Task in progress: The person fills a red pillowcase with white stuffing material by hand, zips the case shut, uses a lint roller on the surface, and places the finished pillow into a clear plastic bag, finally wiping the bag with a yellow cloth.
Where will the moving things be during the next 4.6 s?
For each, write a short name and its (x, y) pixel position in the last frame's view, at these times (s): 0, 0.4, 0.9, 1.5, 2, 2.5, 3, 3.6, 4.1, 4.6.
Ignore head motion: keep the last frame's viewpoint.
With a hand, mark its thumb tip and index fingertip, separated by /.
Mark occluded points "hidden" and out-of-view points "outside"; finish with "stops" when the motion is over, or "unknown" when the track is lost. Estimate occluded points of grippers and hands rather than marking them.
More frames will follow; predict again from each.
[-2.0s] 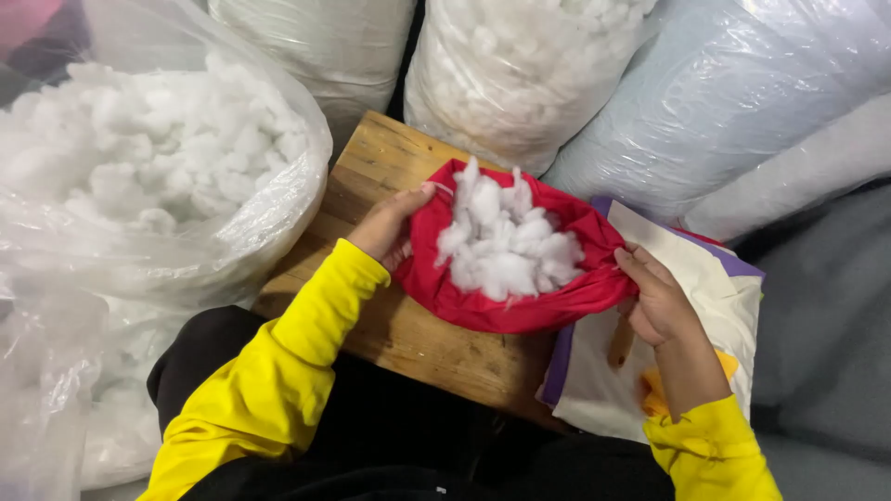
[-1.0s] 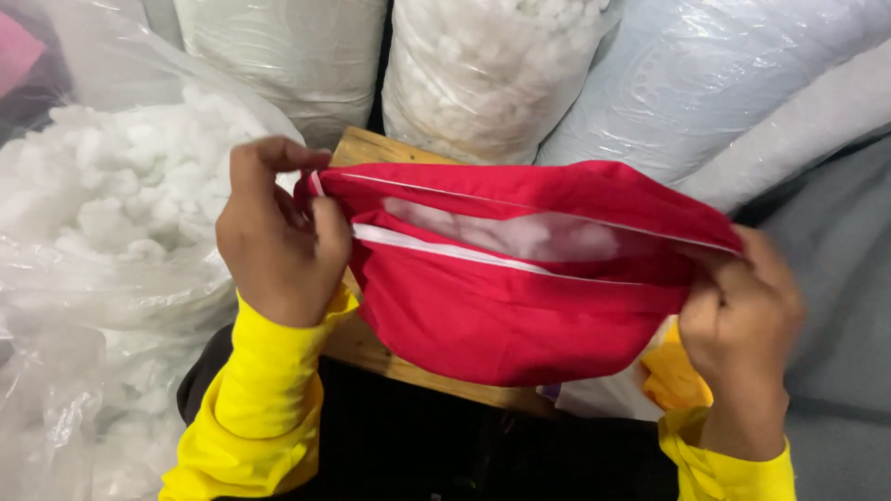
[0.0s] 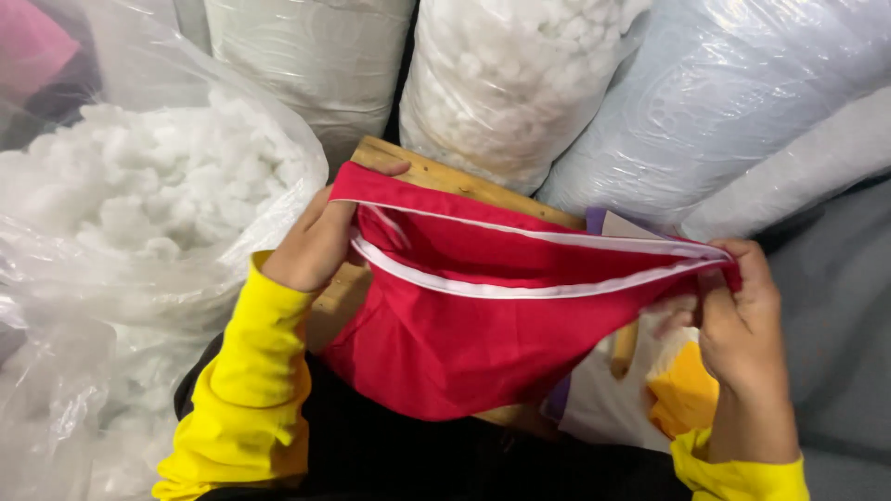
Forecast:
red pillowcase: (494, 299) (519, 242) (497, 285) (470, 278) (457, 270) (464, 265) (463, 270) (459, 272) (464, 270) (453, 284)
left hand: (357, 182)/(406, 168) (380, 228)/(391, 269) (452, 373)/(460, 295) (432, 298)/(446, 246) (439, 302)/(423, 235) (435, 306)/(432, 245) (438, 303)/(430, 236) (442, 304)/(431, 236) (444, 304)/(429, 238) (441, 282)/(432, 247)
right hand: (707, 287)/(708, 248) (675, 311)/(661, 279) (510, 353)/(498, 326) (498, 260)/(490, 225) (461, 212)/(468, 179) (427, 240)/(426, 214) (497, 223)/(502, 202) (468, 228)/(474, 210) (454, 214)/(455, 190) (458, 262)/(460, 247)

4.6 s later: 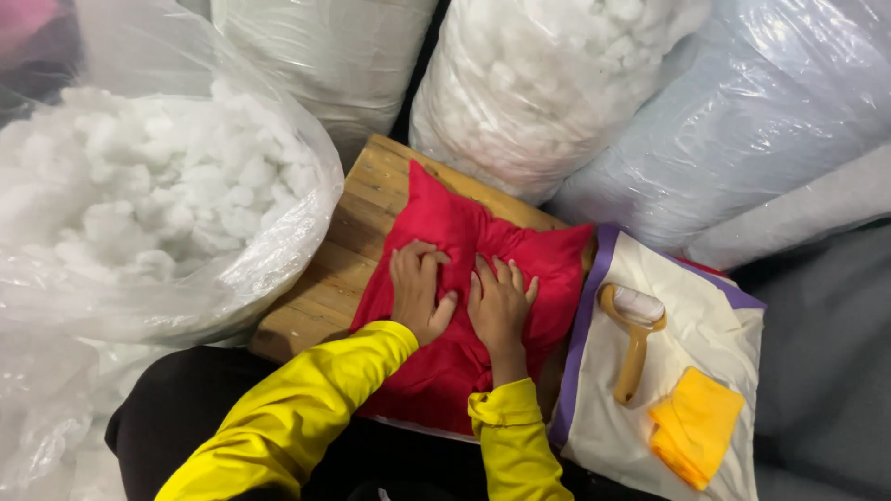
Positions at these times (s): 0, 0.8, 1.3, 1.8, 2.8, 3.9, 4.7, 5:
red pillowcase: (466, 299) (481, 322) (471, 315) (471, 308) (480, 303) (459, 294) (460, 301) (461, 302)
left hand: (456, 298)/(449, 261) (456, 223)/(408, 190) (463, 221)/(410, 186) (485, 254)/(486, 207) (444, 306)/(399, 290) (456, 276)/(433, 222) (455, 266)/(471, 231) (466, 274)/(471, 236)
right hand: (473, 274)/(476, 258) (600, 258)/(614, 246) (551, 271)/(558, 264) (499, 253)/(525, 221) (513, 332)/(565, 340) (486, 299)/(489, 264) (464, 262)/(472, 237) (485, 256)/(499, 232)

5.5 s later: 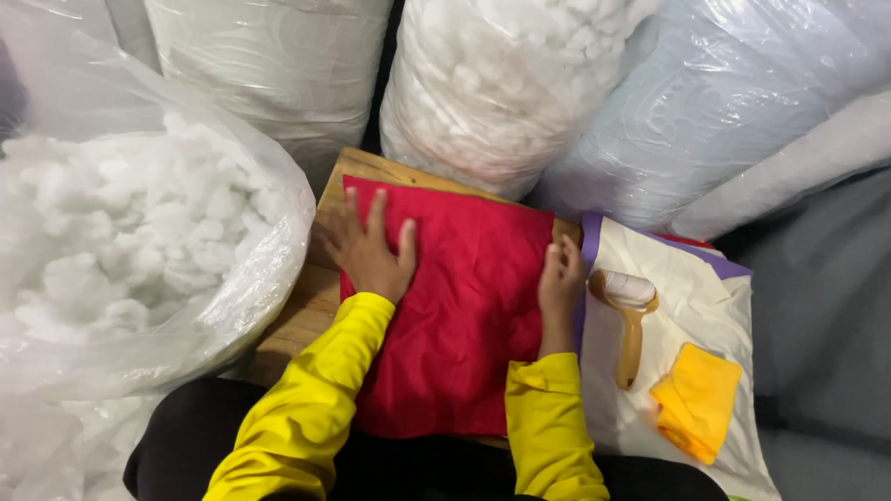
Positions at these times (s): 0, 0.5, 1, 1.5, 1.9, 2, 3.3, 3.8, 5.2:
red pillowcase: (445, 306) (449, 314) (454, 313) (449, 313) (459, 310) (456, 307) (519, 292) (520, 305) (486, 291)
left hand: (413, 227)/(384, 193) (406, 221)/(392, 219) (406, 221)/(389, 199) (444, 336)/(440, 224) (436, 393)/(446, 328) (420, 418)/(438, 355) (390, 205)/(410, 195) (430, 268)/(438, 270) (397, 223)/(371, 209)
right hand: (551, 246)/(563, 236) (516, 258)/(523, 254) (547, 256)/(554, 241) (487, 284)/(504, 251) (488, 316)/(489, 297) (498, 348)/(505, 334) (679, 271)/(672, 268) (679, 255)/(637, 258) (650, 268)/(640, 256)

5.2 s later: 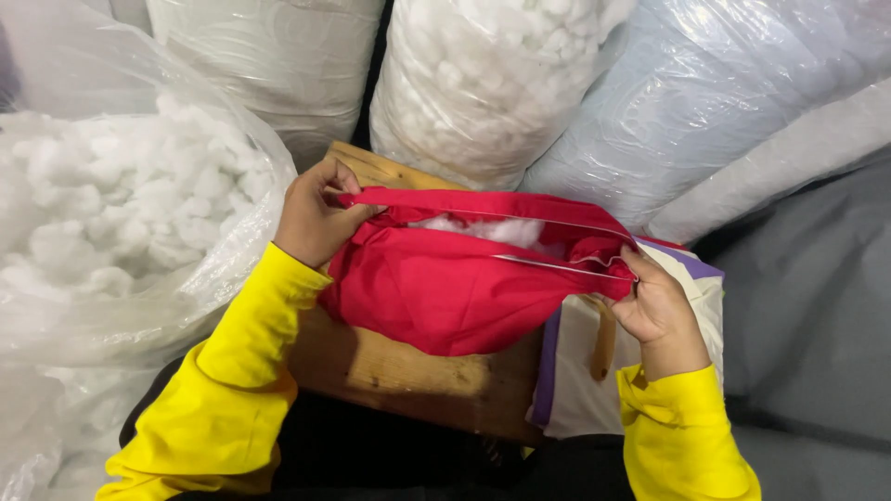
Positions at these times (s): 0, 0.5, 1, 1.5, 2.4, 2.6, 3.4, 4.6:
red pillowcase: (466, 271) (472, 268) (490, 262) (466, 249) (448, 277) (455, 271) (450, 282) (438, 283)
left hand: (381, 208)/(357, 195) (350, 173)/(366, 183) (403, 212)/(394, 192) (357, 182)/(364, 148) (417, 260)/(431, 191) (402, 257)/(411, 179) (391, 240)/(392, 175) (417, 278)/(437, 251)
right hand: (619, 248)/(610, 238) (618, 240)/(600, 253) (626, 230)/(611, 227) (590, 294)/(584, 277) (455, 266)/(463, 262) (492, 238)/(468, 228) (502, 269)/(480, 243) (491, 326)/(478, 319)

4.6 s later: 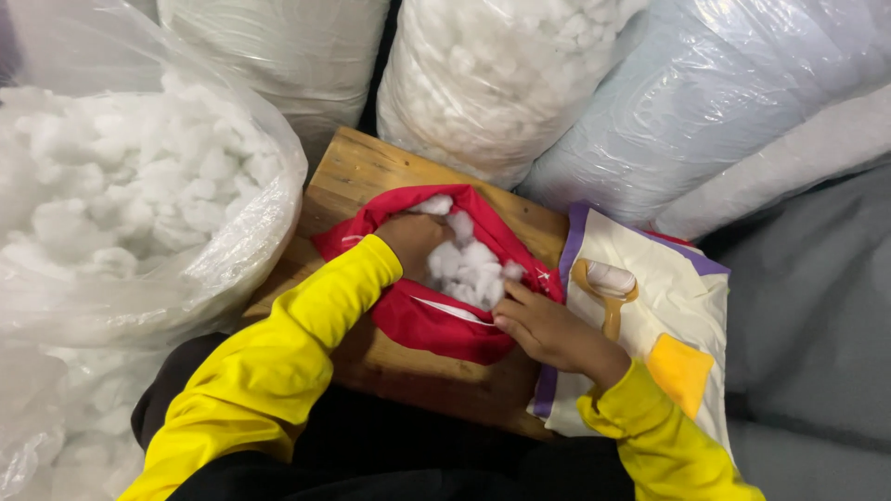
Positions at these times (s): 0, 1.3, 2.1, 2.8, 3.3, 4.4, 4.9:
left hand: (425, 269)/(446, 242) (457, 292)/(465, 291) (432, 264)/(446, 251) (453, 305)/(449, 298) (426, 285)/(426, 276) (449, 229)/(457, 202) (447, 231)/(457, 193)
right hand: (501, 321)/(488, 313) (481, 303)/(473, 281) (519, 329)/(496, 314) (496, 302)/(483, 286) (461, 307)/(462, 285) outside outside

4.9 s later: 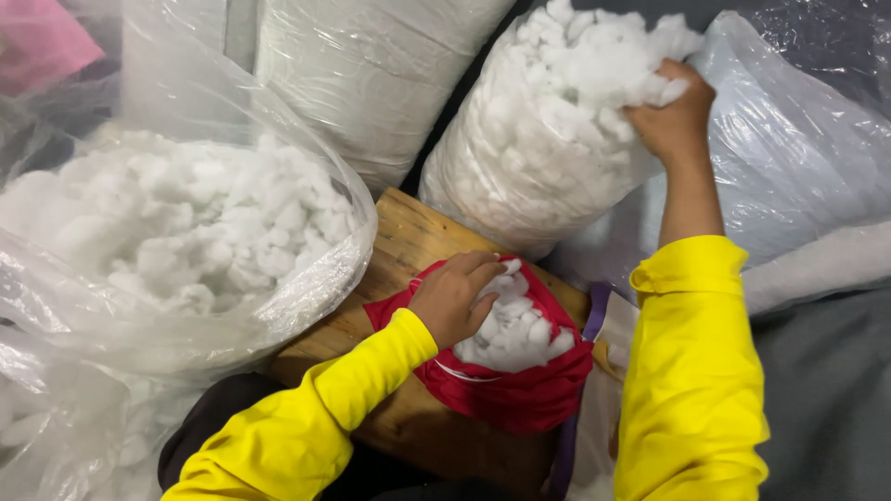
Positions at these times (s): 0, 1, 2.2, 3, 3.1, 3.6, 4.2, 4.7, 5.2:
red pillowcase: (494, 345) (499, 362) (499, 362) (499, 362) (499, 362) (499, 362) (491, 359) (495, 355) (520, 332)
handful of white stuffing: (629, 63) (499, 334) (497, 329) (509, 316) (498, 312) (527, 336) (508, 335) hidden hidden
left hand: (491, 299)/(505, 267) (473, 359)/(505, 302) (498, 342)/(506, 303) (524, 298)/(537, 289) (493, 275)/(512, 280) (524, 348)/(534, 310) (466, 330)/(486, 278) (440, 301)/(427, 268) (455, 247)/(451, 210)
right hand: (627, 105)/(654, 68) (495, 357)/(506, 346) (490, 380)/(507, 370) (499, 337)/(515, 313) (502, 332)/(500, 320) (482, 349)/(499, 331) (543, 349)/(531, 337) (570, 362)/(568, 362) (654, 350)/(658, 332)

